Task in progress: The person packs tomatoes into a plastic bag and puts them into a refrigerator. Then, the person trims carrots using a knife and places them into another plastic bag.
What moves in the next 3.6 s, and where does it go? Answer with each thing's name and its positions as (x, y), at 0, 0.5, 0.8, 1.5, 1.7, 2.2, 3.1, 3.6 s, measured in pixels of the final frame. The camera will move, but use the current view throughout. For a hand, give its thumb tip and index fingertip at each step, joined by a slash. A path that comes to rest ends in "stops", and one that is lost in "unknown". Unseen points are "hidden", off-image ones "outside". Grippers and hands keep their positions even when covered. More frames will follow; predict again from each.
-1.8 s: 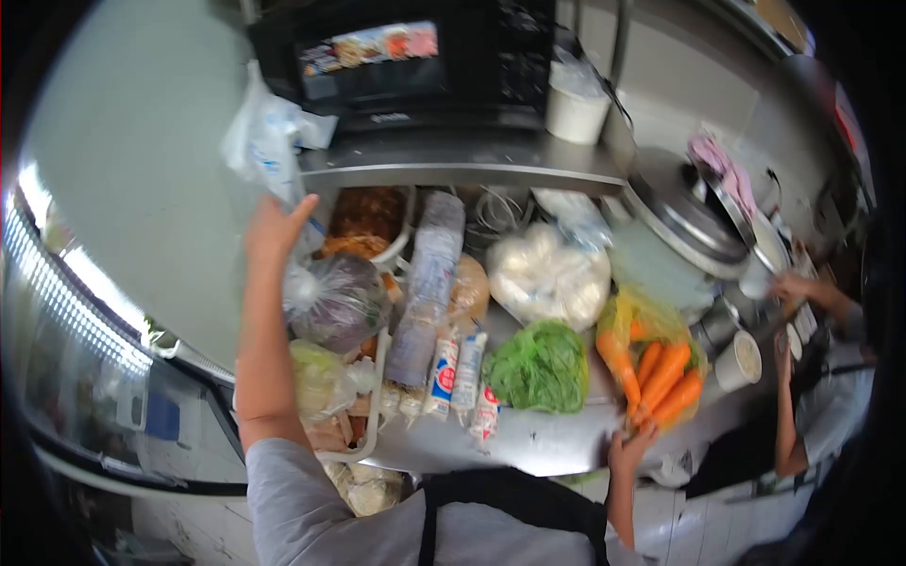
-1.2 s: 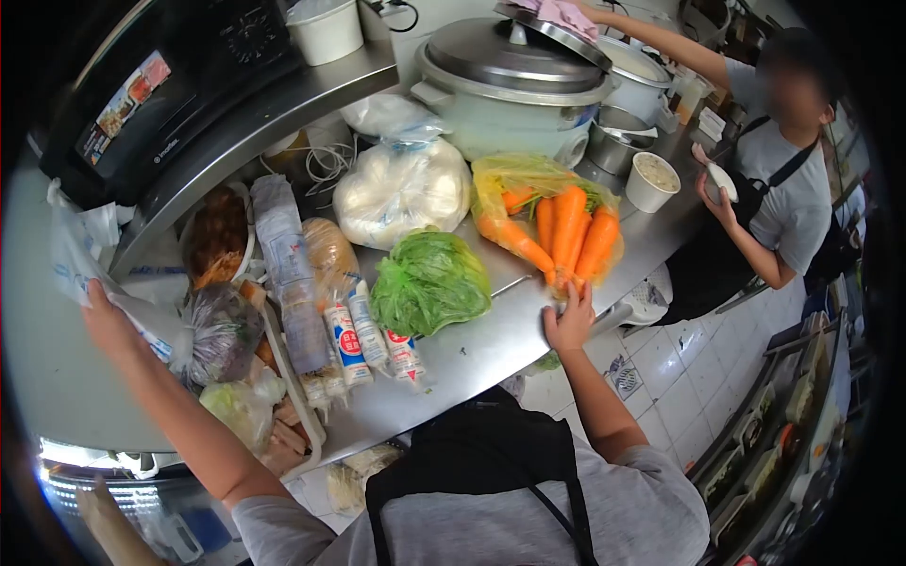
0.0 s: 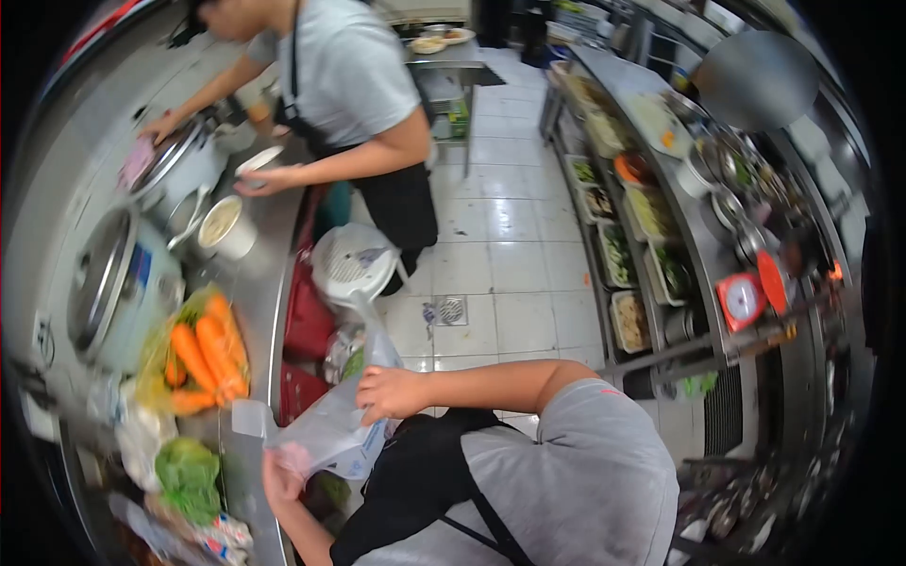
clear plastic bag with blue print: (337, 417) (349, 366) (334, 399) (302, 459) (277, 469) (280, 439) (175, 483) (195, 479)
green bag of leafy vegetables: (188, 478) (188, 478) (188, 478) (188, 478) (188, 478) (186, 467) (133, 514) (135, 512)
left hand: (257, 450)/(288, 443) (339, 407)/(340, 405) (304, 459)/(308, 460) (285, 517)/(246, 510) (243, 521)/(216, 523) (177, 482)/(167, 485) (172, 532)/(169, 532) (169, 530)/(167, 518)
right hand: (384, 417)/(368, 423) (346, 427)/(347, 416) (359, 326)/(362, 333) (312, 379)/(312, 376) (308, 396)/(303, 394) (322, 386)/(323, 387) (197, 435)/(193, 436) (207, 446)/(203, 444)

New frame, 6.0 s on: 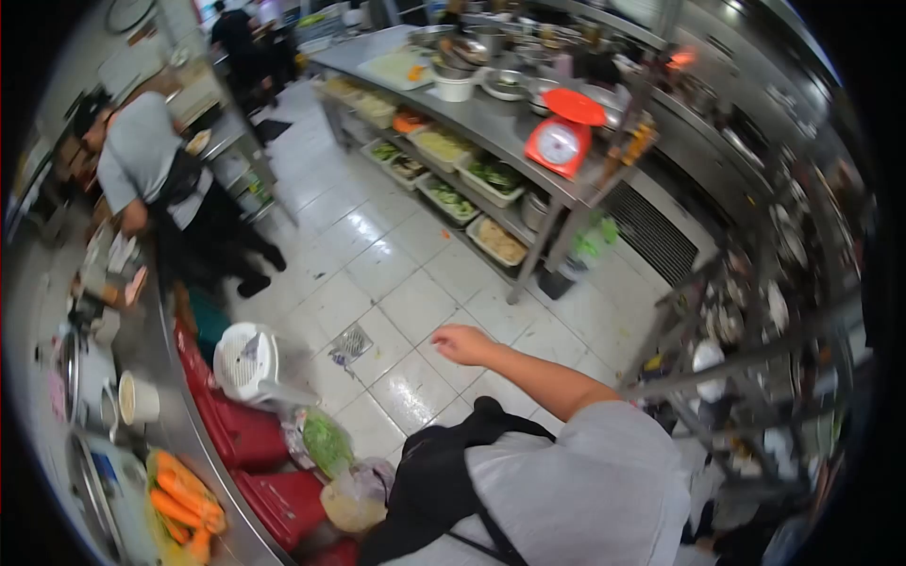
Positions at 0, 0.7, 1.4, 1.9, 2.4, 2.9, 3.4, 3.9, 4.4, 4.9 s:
long knife with yellow handle: hidden hidden hidden hidden hidden hidden (697, 94) (570, 120) (352, 358) (263, 451)
left hand: (210, 565)/(196, 564) (290, 422)/(260, 417) (267, 296)/(255, 288) (372, 264)/(358, 250) (454, 252)/(435, 239) (460, 289)/(434, 280) (473, 272)/(452, 261) (491, 201)/(516, 221) (338, 404)/(355, 407) (251, 552)/(258, 538)
right hand: (442, 347)/(436, 342) (470, 313)/(466, 311) (415, 207)/(411, 200) (673, 123)/(674, 119) (662, 138)/(660, 139) (645, 125)/(648, 124) (733, 68)/(728, 61) (632, 68)/(618, 57) (402, 263)/(377, 265) (278, 444)/(267, 435)

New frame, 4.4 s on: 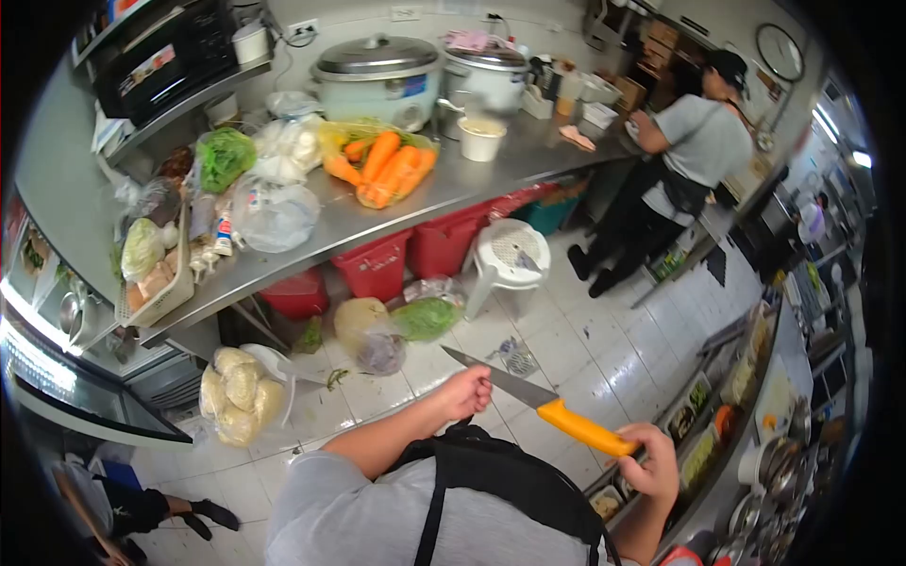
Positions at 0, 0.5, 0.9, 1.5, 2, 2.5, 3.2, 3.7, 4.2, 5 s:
long knife with yellow handle: (544, 405) (447, 279) (449, 171) (407, 140) (378, 138) (369, 110) (373, 132) (354, 124) (375, 154) (409, 141)
thick orange carrot: (379, 154) (379, 154) (381, 151) (362, 159) (350, 167) (341, 157) (325, 137) (261, 134) (315, 122) (277, 195)
left hand: (489, 368)/(483, 385) (349, 240)/(362, 251) (372, 157)/(363, 157) (366, 152)/(353, 140) (350, 167)/(340, 145) (347, 156)/(334, 137) (332, 142)/(315, 121) (263, 127)/(251, 129) (308, 115)/(310, 115) (355, 158)/(353, 156)
right hand: (621, 459)/(625, 438) (454, 298)/(462, 287) (448, 182)/(451, 185) (408, 147)/(412, 137) (379, 147)/(384, 140) (372, 117)/(377, 109) (376, 140)/(380, 132) (356, 133)/(360, 123) (376, 161)/(382, 154) (408, 149)/(414, 143)

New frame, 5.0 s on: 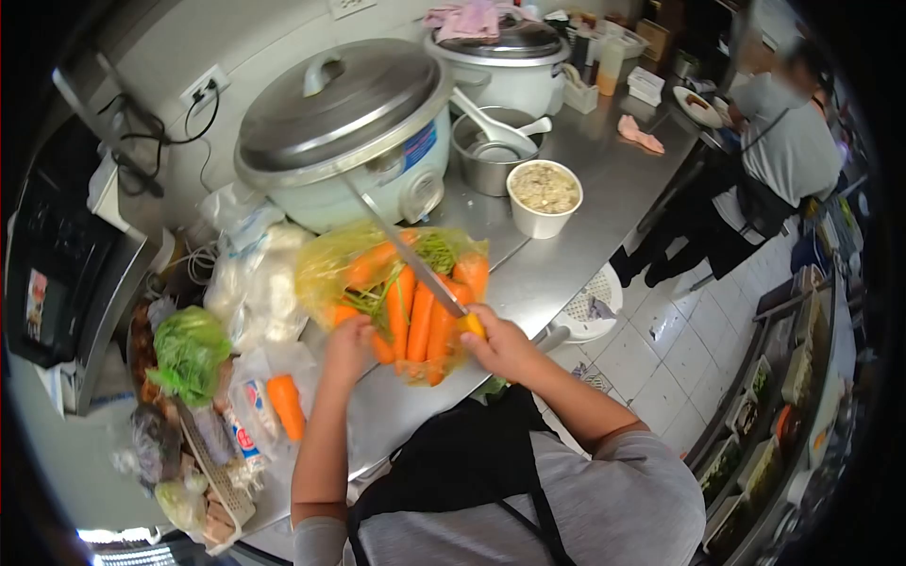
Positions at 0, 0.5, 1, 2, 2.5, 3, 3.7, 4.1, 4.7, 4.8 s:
long knife with yellow handle: (460, 313) (485, 329) (471, 330) (484, 318) (464, 328) (440, 326) (449, 317) (431, 307) (406, 324) (394, 324)
long orange carrot: (401, 308) (402, 293) (399, 286) (407, 300) (332, 297) (384, 302) (312, 304) (308, 307) (292, 333) (293, 332)
left hand: (371, 329)/(365, 321) (413, 304)/(396, 286) (403, 297)/(400, 290) (434, 320)/(400, 291) (359, 306)/(317, 284) (389, 322)/(359, 292) (300, 297)/(280, 291) (291, 313)/(293, 306) (274, 340)/(283, 329) (277, 341)/(285, 330)
right hand: (465, 338)/(469, 311) (491, 350)/(491, 323) (477, 351)/(476, 324) (491, 345)/(490, 318) (472, 355)/(469, 324) (440, 342)/(436, 313) (451, 338)/(453, 317) (432, 334)/(429, 302) (404, 348)/(401, 312) (405, 344)/(404, 317)

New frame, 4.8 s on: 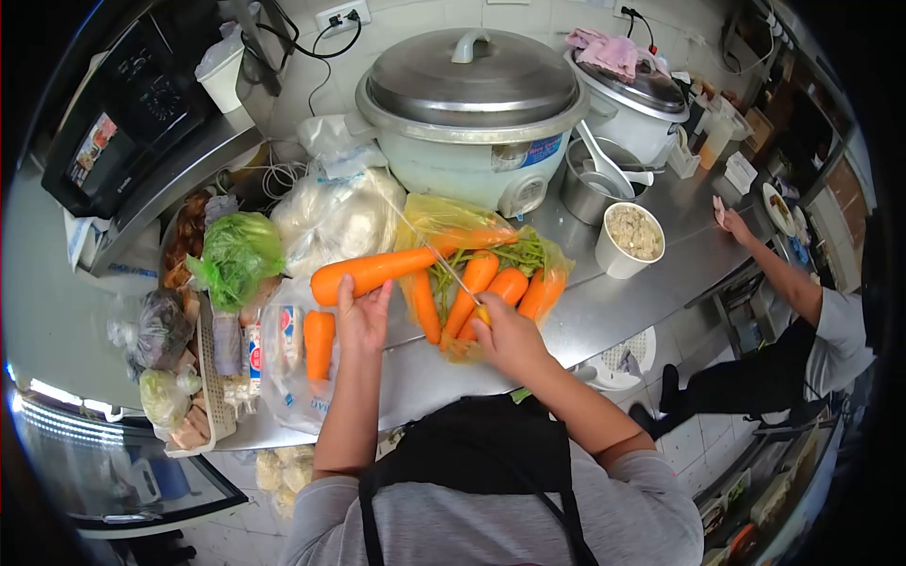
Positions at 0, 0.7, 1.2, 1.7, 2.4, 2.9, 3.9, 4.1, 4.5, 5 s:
clear plastic bag with blue print: (304, 361) (304, 361) (304, 361) (337, 342) (330, 338) stops
long knife with yellow handle: (476, 301) (486, 308) (502, 316) (513, 314) (549, 330) (544, 328) (546, 324) (536, 316) (521, 306) (515, 301)
long orange carrot: (369, 273) (361, 279) (274, 330) (315, 344) stops
large orange carrot: (501, 293) (501, 293) (501, 293) (501, 293) (501, 293) (511, 291) (478, 283) (473, 289) (466, 291) (453, 294)
left hand: (348, 276)/(358, 269) (335, 280)/(352, 271) (288, 327)/(265, 307) (309, 288)/(291, 275) (492, 295)/(476, 280) (508, 313)/(496, 275) (469, 312)/(459, 270) (470, 316)/(454, 276) (466, 317)/(445, 279) (453, 321)/(431, 283)
right hand: (479, 324)/(486, 298) (487, 327)/(494, 308) (504, 332)/(508, 313) (513, 332)/(520, 311) (546, 349)/(553, 328) (543, 347)/(548, 328) (544, 341)/(550, 321) (537, 334)/(544, 313) (518, 330)/(524, 309) (513, 322)/(516, 294)

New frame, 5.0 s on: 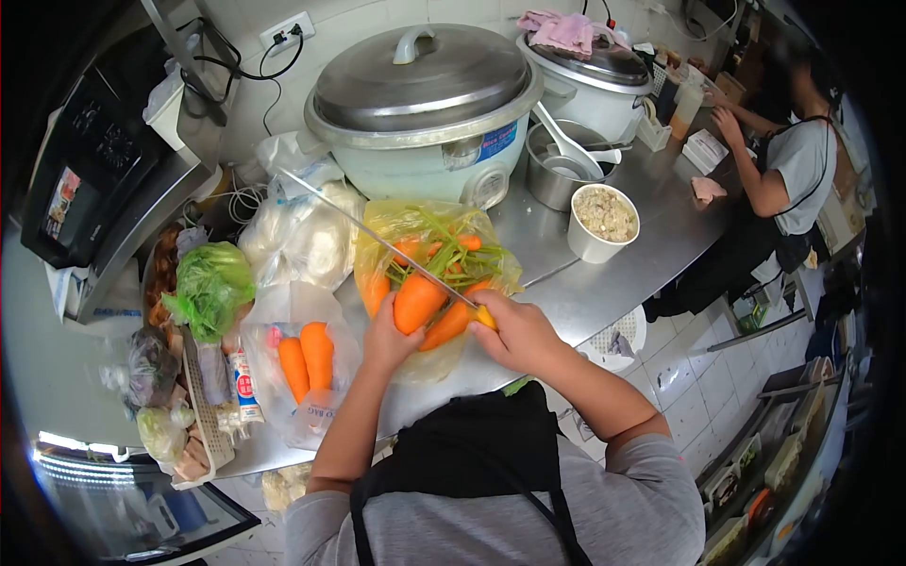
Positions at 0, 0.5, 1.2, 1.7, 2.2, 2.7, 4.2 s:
long knife with yellow handle: (474, 307) (468, 304) (480, 300) (497, 316) (489, 307) (512, 323) (490, 324)
large orange carrot: (419, 301) (410, 306) (372, 296) (291, 346) (298, 367) stops
plump orange carrot: (452, 323) (452, 323) (452, 323) (452, 323) (452, 323) (470, 315) (311, 396)
left hand: (423, 329)/(396, 293) (417, 329)/(387, 296) (390, 315)/(347, 288) (304, 364)/(280, 342) (401, 332)/(399, 320) (435, 344)/(430, 333) (298, 353)/(285, 357)
right hand: (475, 329)/(475, 299) (471, 323)/(475, 301) (479, 317)/(484, 295) (496, 333)/(499, 315) (489, 330)/(495, 306) (510, 343)/(517, 320) (492, 345)/(494, 322)

